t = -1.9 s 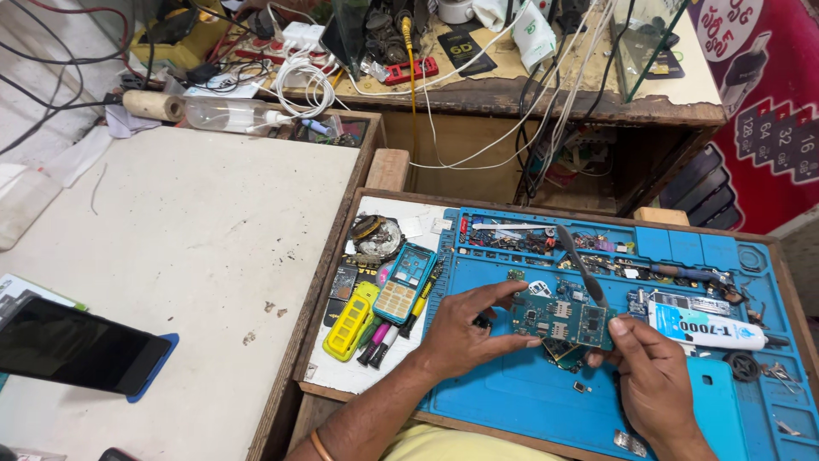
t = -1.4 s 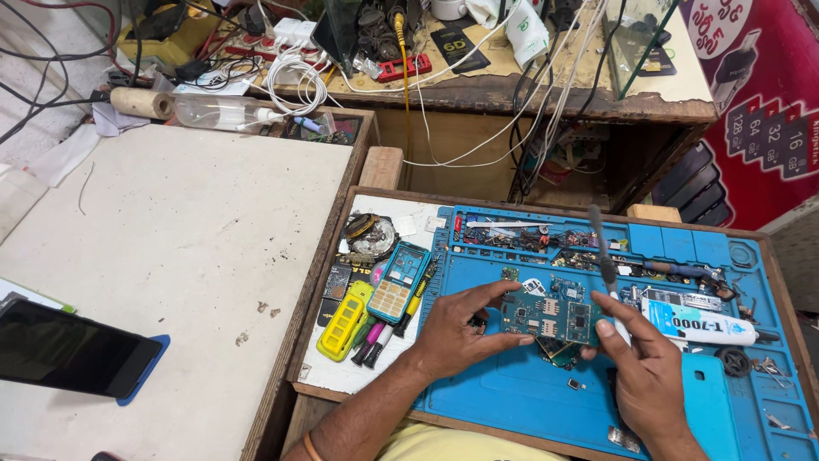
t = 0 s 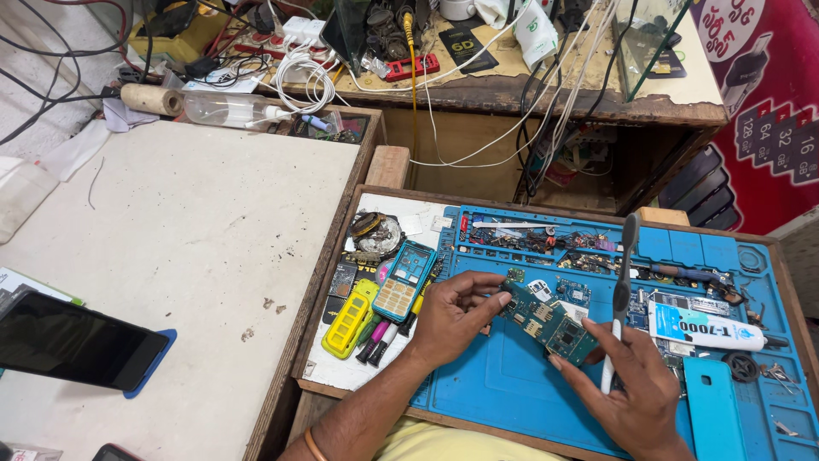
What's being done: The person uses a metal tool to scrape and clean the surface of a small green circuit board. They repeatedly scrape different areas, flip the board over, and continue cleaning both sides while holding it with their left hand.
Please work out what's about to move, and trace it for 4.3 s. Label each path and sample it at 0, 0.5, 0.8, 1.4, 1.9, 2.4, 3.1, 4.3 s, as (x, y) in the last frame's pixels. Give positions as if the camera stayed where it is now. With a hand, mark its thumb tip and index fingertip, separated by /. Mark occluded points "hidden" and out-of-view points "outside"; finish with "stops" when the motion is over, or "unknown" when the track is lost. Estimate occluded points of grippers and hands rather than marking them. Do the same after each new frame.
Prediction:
left hand: (504, 300)/(504, 281) (505, 298)/(503, 286) (504, 299)/(503, 287) (496, 297)/(515, 271) (496, 295)/(514, 271) (496, 295)/(514, 271) (498, 301)/(509, 278) (475, 303)/(473, 277)
right hand: (562, 366)/(590, 318) (556, 373)/(582, 329) (551, 376)/(578, 329) (569, 361)/(598, 312) (567, 361)/(598, 313) (568, 361)/(599, 313) (570, 363)/(597, 311) (576, 355)/(603, 311)

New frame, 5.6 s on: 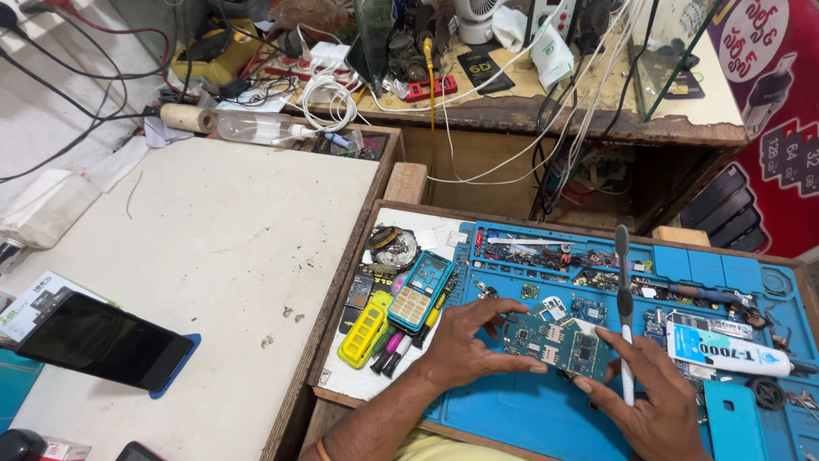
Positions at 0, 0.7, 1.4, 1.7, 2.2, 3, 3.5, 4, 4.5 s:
grey and white toothbrush: (626, 307) (631, 311) (634, 312) (636, 312) (639, 313) (638, 319) (631, 320) (574, 333) (613, 307)
left hand: (535, 375)/(524, 310) (536, 375)/(528, 313) (536, 376)/(531, 316) (536, 376)/(532, 315) (531, 376)/(524, 309) (535, 375)/(529, 311) (531, 379)/(522, 312) (530, 338)/(513, 339) (518, 317)/(497, 339)
right hand: (579, 386)/(599, 332) (580, 392)/(603, 340) (579, 396)/(607, 344) (579, 396)/(607, 344) (577, 395)/(603, 344) (583, 400)/(611, 347) (580, 401)/(605, 348) (604, 369)/(600, 363) (582, 387)/(600, 336)

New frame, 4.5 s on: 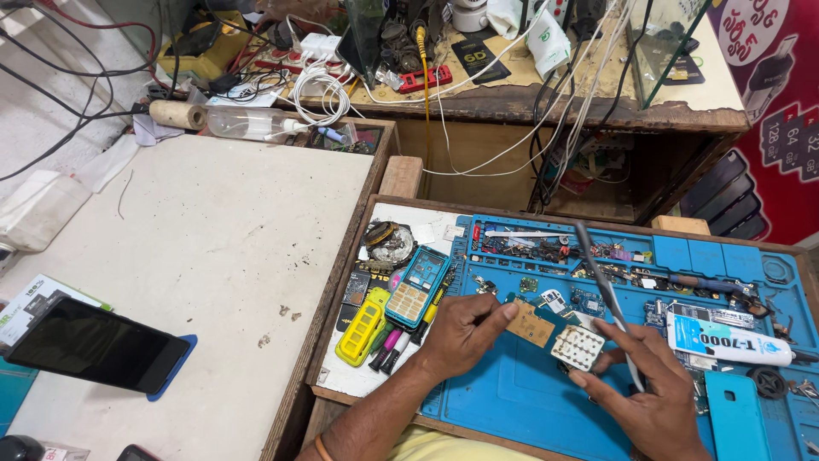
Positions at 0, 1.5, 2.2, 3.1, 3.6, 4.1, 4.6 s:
green phone circuit board: (553, 336) (546, 335) (554, 327) (559, 323) (555, 335) (550, 347) (551, 354)
grey and white toothbrush: (608, 297) (590, 300) (598, 294) (609, 291) (593, 300) (552, 320) (548, 330)
left hand: (513, 310)/(492, 333) (495, 298)/(492, 329) (486, 296)/(506, 308) (502, 309)/(507, 299) (509, 309)/(520, 302) (498, 310)/(518, 304) (502, 312)/(521, 309)
right hand: (579, 379)/(595, 327) (571, 383)/(591, 333) (576, 376)/(600, 327) (583, 372)/(607, 325) (597, 359)/(602, 341) (567, 392)/(557, 346) (572, 411)/(565, 359)

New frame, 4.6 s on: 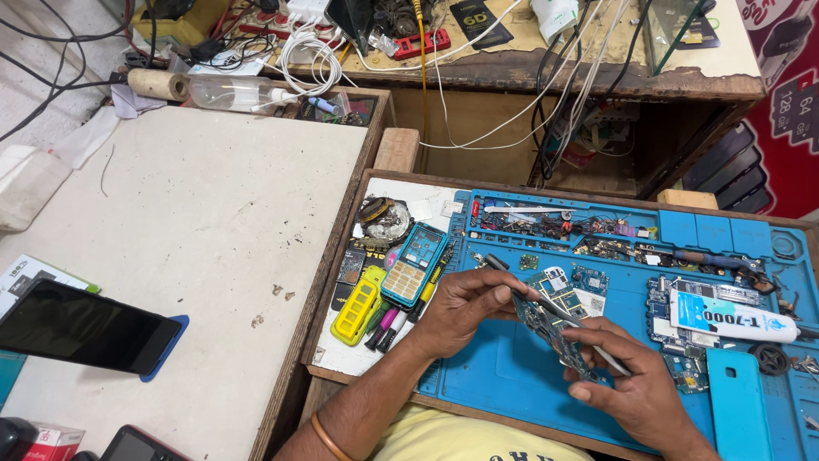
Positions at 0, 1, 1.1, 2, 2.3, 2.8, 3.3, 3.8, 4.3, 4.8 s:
green phone circuit board: (553, 333) (564, 306) (563, 308) (563, 309) (561, 307) (559, 308) (558, 308) (537, 327) (553, 322) (555, 319)
grey and white toothbrush: (550, 309) (604, 269) (601, 272) (601, 272) (598, 273) (595, 275) (595, 276) (572, 292) (606, 275) (609, 265)
left hand: (503, 291)/(524, 287) (520, 303)/(522, 302) (519, 303)/(520, 301) (507, 289)/(514, 288) (505, 287)/(515, 288) (501, 282)/(508, 285) (501, 284)/(508, 287) (498, 277)/(506, 277) (501, 289)/(504, 294) (502, 288)/(504, 296)
right hand: (573, 390)/(566, 338) (574, 351)/(607, 304) (569, 356)/(603, 308) (572, 354)/(604, 307) (570, 357)/(604, 309) (566, 363)/(601, 312) (569, 362)/(601, 313) (558, 373)/(579, 321) (583, 362)/(605, 306) (589, 356)/(609, 298)

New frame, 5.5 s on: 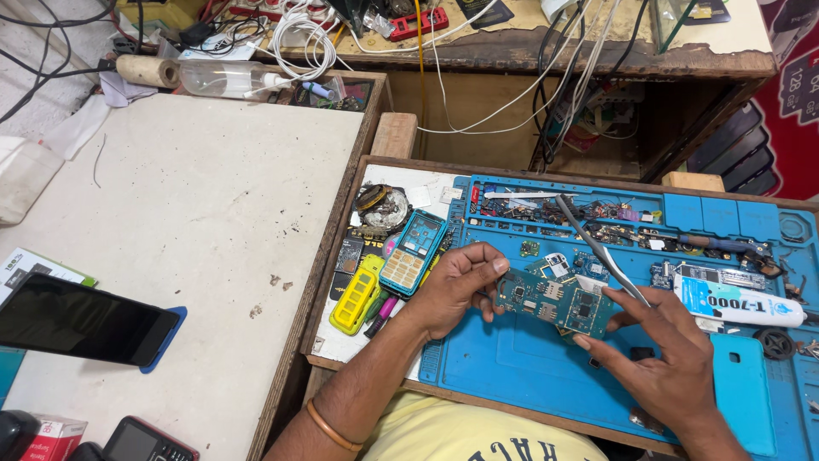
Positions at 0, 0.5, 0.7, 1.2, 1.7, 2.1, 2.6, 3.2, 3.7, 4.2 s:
left hand: (502, 262)/(505, 275) (508, 270)/(518, 268) (508, 270)/(518, 268) (507, 272)/(517, 269) (508, 270)/(519, 267) (510, 269)/(520, 273) (509, 268)/(521, 263) (522, 304)/(520, 265) stops

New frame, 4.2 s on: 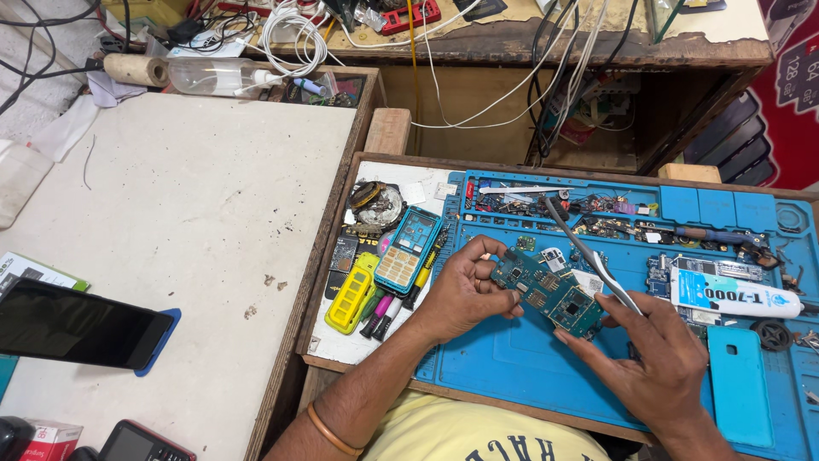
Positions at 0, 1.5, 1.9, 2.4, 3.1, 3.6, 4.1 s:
left hand: (514, 296)/(510, 259) (517, 286)/(512, 262) (516, 283)/(508, 278) (516, 280)/(505, 283) (516, 282)/(513, 264) (517, 283)/(511, 230) (518, 287)/(513, 238)

